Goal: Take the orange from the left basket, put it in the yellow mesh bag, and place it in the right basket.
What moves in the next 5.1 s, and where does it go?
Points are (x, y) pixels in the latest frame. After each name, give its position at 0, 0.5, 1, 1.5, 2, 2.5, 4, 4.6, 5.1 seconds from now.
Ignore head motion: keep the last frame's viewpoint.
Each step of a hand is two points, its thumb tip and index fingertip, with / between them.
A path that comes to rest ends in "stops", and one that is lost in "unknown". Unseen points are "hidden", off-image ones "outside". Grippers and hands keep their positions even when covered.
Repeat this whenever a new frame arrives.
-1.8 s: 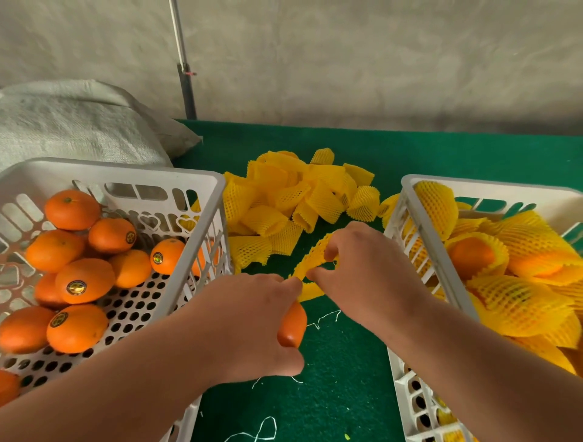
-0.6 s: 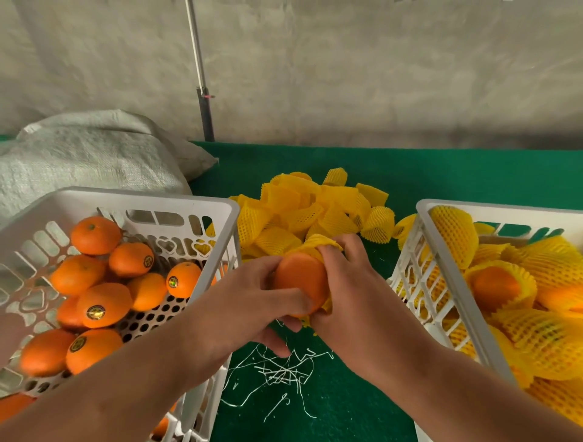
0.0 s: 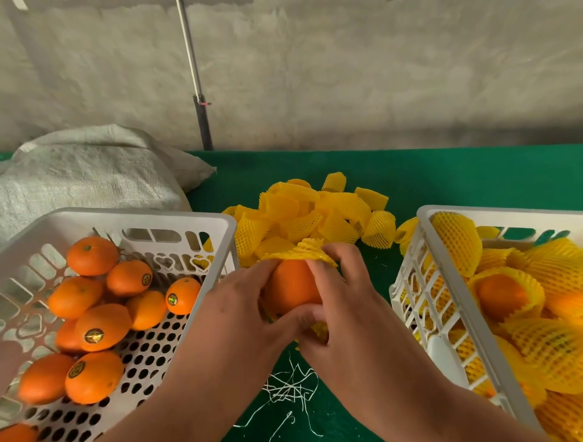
orange: (292, 286) (284, 284) (305, 269) (335, 271) (316, 291) (426, 225) hidden hidden hidden
yellow mesh sleeve: (305, 255) (293, 258) (313, 259) (330, 271) (313, 291) (430, 226) (484, 298) stops
yellow mesh sleeve: (274, 247) (274, 247) (274, 247) (274, 247) (274, 247) (274, 247) hidden hidden (310, 299)
left hand: (334, 315)/(305, 274) (313, 303)/(289, 292) (328, 304)/(297, 283) (287, 270)/(285, 247) (299, 288)/(316, 288) (329, 322)/(319, 276) unknown
right hand: (280, 340)/(292, 271) (281, 338)/(272, 275) (284, 317)/(343, 202) (298, 304)/(346, 213) (288, 329)/(323, 229) (450, 194)/(457, 165) unknown

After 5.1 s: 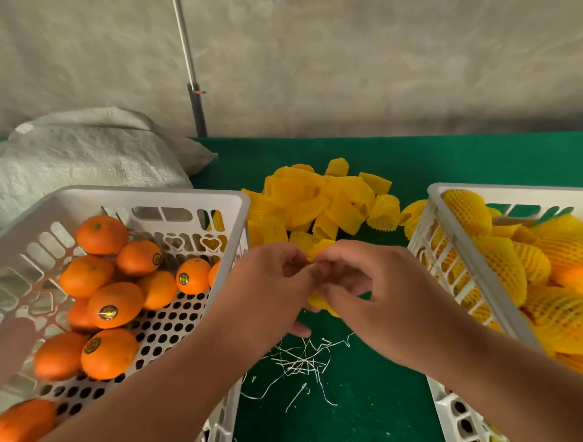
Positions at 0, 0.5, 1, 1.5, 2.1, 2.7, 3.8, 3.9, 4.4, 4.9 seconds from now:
orange with sticker: (116, 304) (116, 304) (116, 304) (116, 304) (116, 304) (123, 292) (366, 253) (361, 261) (343, 267) (323, 263)
yellow mesh sleeve: (320, 278) (325, 293) (321, 288) (339, 290) (339, 303) (341, 306) (340, 326) (347, 323) (346, 261) (337, 276)
left hand: (325, 264)/(320, 273) (332, 273)/(326, 278) (302, 264)/(320, 250) (334, 289)/(332, 286) (140, 256)/(129, 247) (118, 305)/(111, 279) (393, 286)/(353, 230) (389, 300)/(349, 233) (379, 308)/(338, 249) (363, 300)/(324, 248)
right hand: (319, 281)/(312, 280) (329, 256)/(341, 265) (351, 290)/(317, 289) (328, 293)/(331, 275) (332, 319)/(315, 275) (330, 327)/(316, 281) (329, 301)/(335, 262) (324, 303)/(328, 254) (329, 296)/(325, 241) (320, 303)/(316, 234)

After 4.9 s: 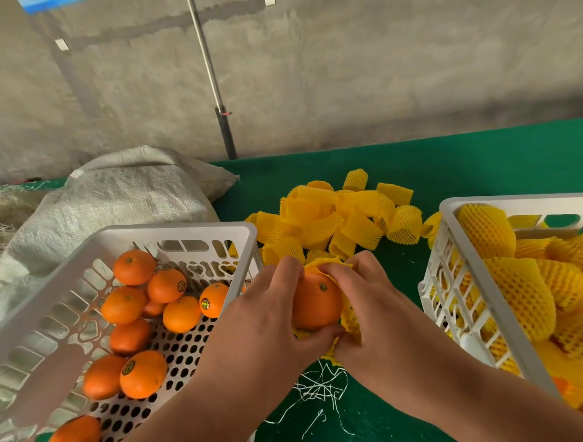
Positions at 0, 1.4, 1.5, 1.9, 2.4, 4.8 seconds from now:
orange with sticker: (315, 300) (316, 292) (319, 293) (336, 287) (341, 287) hidden
yellow mesh sleeve: (341, 305) (331, 288) (329, 288) (337, 282) (341, 284) (551, 236)
left hand: (353, 340)/(314, 285) (311, 341)/(305, 281) (305, 336)/(305, 283) (331, 321)/(309, 251) (300, 304)/(323, 293) unknown
right hand: (318, 338)/(309, 270) (311, 316)/(333, 238) (308, 318)/(332, 239) (321, 303)/(350, 234) (328, 295)/(355, 235) unknown

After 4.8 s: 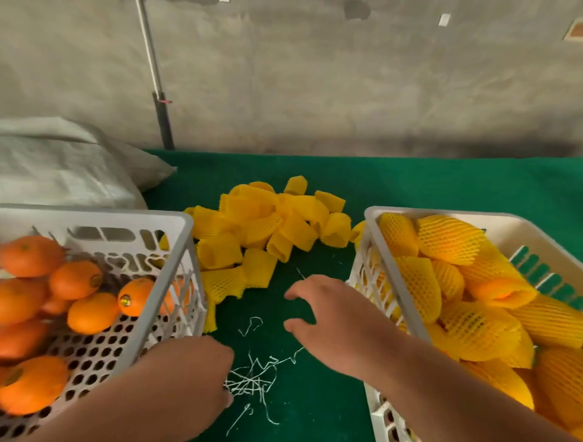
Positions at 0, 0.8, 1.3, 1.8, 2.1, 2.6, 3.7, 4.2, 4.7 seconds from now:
orange with sticker: (33, 385) (33, 385) (58, 363) (199, 229) (252, 323) (245, 373) (264, 373) (270, 393) (261, 402)
yellow mesh sleeve: (298, 231) (298, 231) (298, 231) (298, 231) (298, 231) (298, 231) (289, 319) (281, 322) (274, 317)

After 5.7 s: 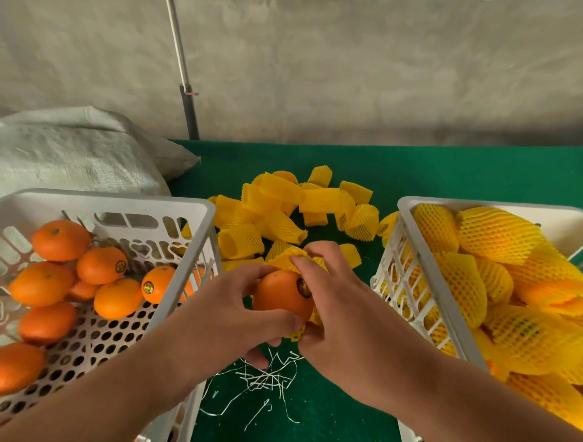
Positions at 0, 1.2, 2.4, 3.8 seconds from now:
orange with sticker: (282, 297) (267, 265) (311, 262) (316, 263)
yellow mesh sleeve: (299, 266) (287, 253) (313, 261) (305, 262)
left hand: (308, 324)/(301, 275) (297, 285)/(262, 252) (308, 300)/(290, 266) (250, 292)/(241, 225)
right hand: (287, 339)/(282, 259) (278, 296)/(330, 190) (289, 280)/(347, 197) (299, 273)/(320, 233)

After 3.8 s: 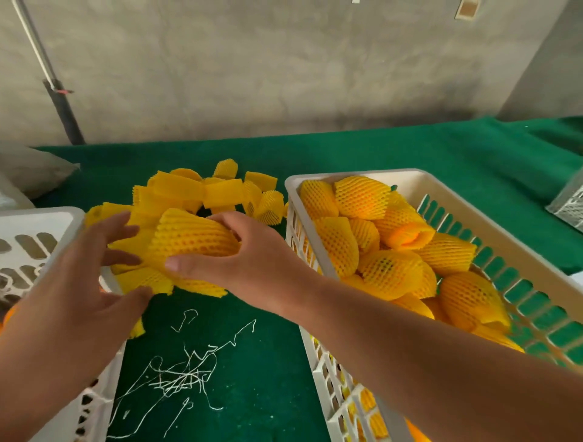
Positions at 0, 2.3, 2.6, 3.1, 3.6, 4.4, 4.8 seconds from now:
yellow mesh sleeve: hidden (194, 264) (182, 309) (187, 295) (161, 286) (181, 298) (181, 299)
left hand: (133, 293)/(112, 226) (156, 331)/(165, 282) (176, 313)/(184, 275) (194, 348)/(203, 318) (98, 272)/(133, 264) (48, 338)/(30, 285) (34, 343)/(23, 304)
right hand: (173, 259)/(201, 220) (190, 260)/(203, 264) (187, 293)/(190, 306) (179, 283)/(185, 291) (188, 303)/(146, 287) (188, 312)/(154, 291) (188, 311)/(155, 289)

